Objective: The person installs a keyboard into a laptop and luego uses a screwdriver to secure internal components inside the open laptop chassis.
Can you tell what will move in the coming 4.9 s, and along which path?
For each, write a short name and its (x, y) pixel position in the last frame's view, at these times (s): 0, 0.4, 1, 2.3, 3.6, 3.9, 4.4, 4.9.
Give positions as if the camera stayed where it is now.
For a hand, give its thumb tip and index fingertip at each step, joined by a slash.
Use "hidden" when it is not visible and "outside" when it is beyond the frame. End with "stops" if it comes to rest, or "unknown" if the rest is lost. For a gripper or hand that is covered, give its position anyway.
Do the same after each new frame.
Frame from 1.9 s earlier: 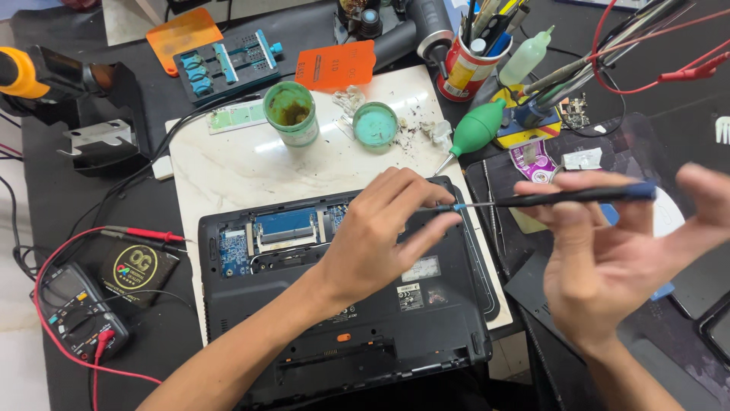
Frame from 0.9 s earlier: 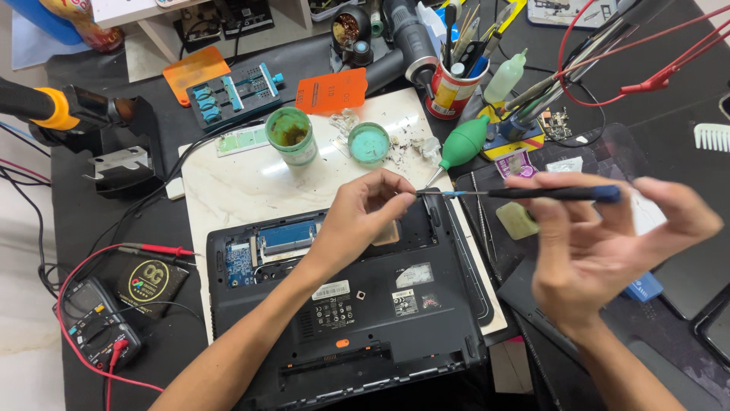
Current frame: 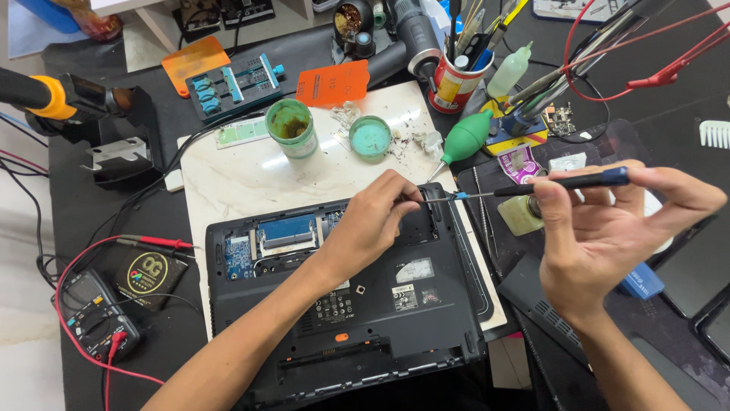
black precision screwdriver with blue cap: (525, 188) (513, 184) (412, 165) (182, 236) (170, 250) (167, 251) (156, 257) (237, 180)
left hand: (415, 207)/(412, 197) (428, 227)/(418, 183) (179, 232)/(187, 221) (207, 237)/(206, 215) (208, 234)/(205, 215) (208, 235)/(206, 215) (210, 235)/(212, 221) (197, 244)/(217, 247)
right hand: (551, 182)/(630, 180) (540, 180)/(599, 169) (430, 156)/(457, 128) (176, 246)/(184, 197) (198, 245)/(184, 223) (193, 248)/(179, 224) (168, 258)/(159, 232) (234, 156)/(233, 125)

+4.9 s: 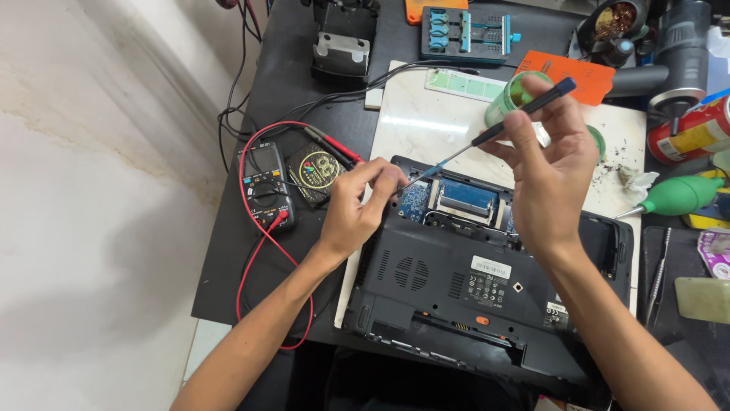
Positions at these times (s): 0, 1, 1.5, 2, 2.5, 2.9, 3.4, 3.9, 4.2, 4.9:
black precision screwdriver with blue cap: (488, 135) (486, 148) (482, 149) (472, 157) (469, 162) (463, 167) (495, 144) (487, 146) (486, 148) (493, 148)
left hand: (397, 173)/(404, 184) (400, 181)/(398, 193) (402, 178)/(397, 184) (400, 180)/(402, 168) (411, 182)/(415, 169) (408, 184)/(408, 174) (383, 161)/(385, 154) (374, 156)/(387, 160) (372, 156)/(385, 162) (382, 161)/(389, 164)
right hand: (509, 112)/(521, 80) (513, 134)/(517, 122) (507, 141)/(515, 125) (499, 149)/(510, 142) (491, 152)/(504, 150) (481, 159)/(504, 158) (530, 135)/(538, 131) (520, 141)/(532, 133) (515, 145)/(531, 135) (521, 144)/(536, 131)

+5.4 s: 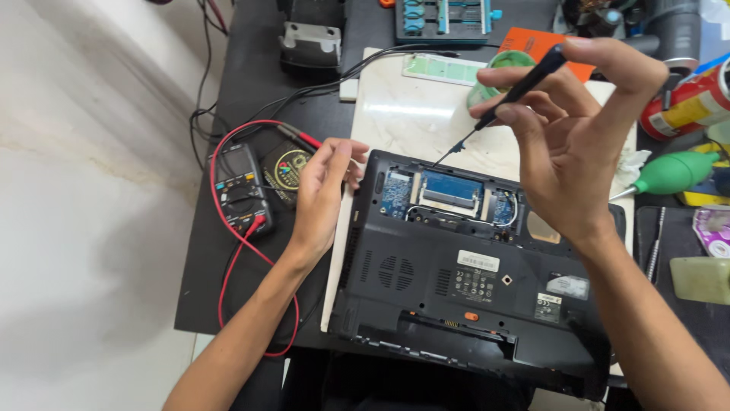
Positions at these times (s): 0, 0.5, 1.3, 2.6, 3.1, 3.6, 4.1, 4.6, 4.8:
black precision screwdriver with blue cap: (493, 115) (540, 128) (599, 149) (590, 160) (587, 156) (594, 165) (587, 154) (588, 158) (589, 165)
left hand: (345, 146)/(368, 152) (390, 183)/(388, 172) (390, 184)/(390, 175) (390, 184)/(389, 175) (387, 183)/(388, 175) (388, 183)/(389, 175) (387, 183)/(388, 173) (387, 184)/(388, 173) (375, 170)/(384, 165)
right hand: (502, 101)/(572, 61) (546, 115)/(622, 71) (606, 140)/(690, 105) (615, 144)/(698, 129) (612, 147)/(676, 129) (619, 143)/(681, 124) (622, 149)/(669, 121) (630, 134)/(686, 108) (607, 153)/(683, 118)

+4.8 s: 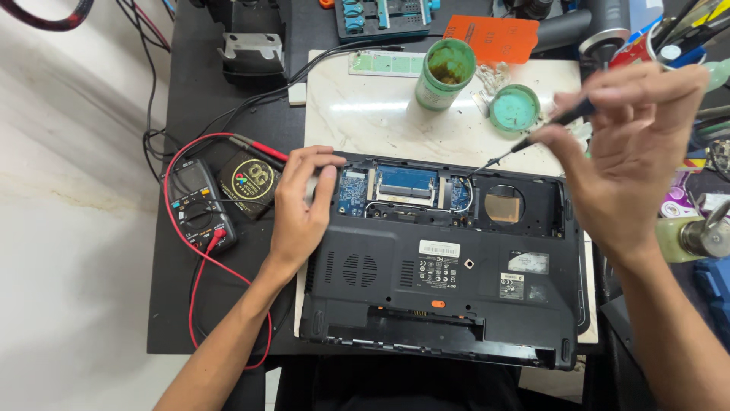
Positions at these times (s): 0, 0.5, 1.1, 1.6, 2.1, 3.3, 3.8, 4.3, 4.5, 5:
black precision screwdriver with blue cap: (527, 143) (531, 128) (434, 169) (396, 184) (384, 183) (396, 177) (388, 175) (416, 120) (411, 122) (430, 117)
left hand: (331, 168)/(340, 162) (329, 165)/(338, 160) (330, 167)/(338, 162) (333, 168)/(339, 162) (334, 167)/(340, 161) (322, 162)/(329, 148) (324, 164)/(328, 150) (324, 165)/(329, 150) (325, 165)/(331, 153) (342, 168)/(351, 156)
right hand: (542, 129)/(603, 88) (559, 112)/(617, 81) (468, 149)/(515, 115) (388, 196)/(429, 148) (385, 170)/(418, 135) (391, 179)/(418, 149) (400, 182)/(421, 145) (444, 134)/(446, 113) (444, 141)/(434, 121) (506, 212)/(488, 179)

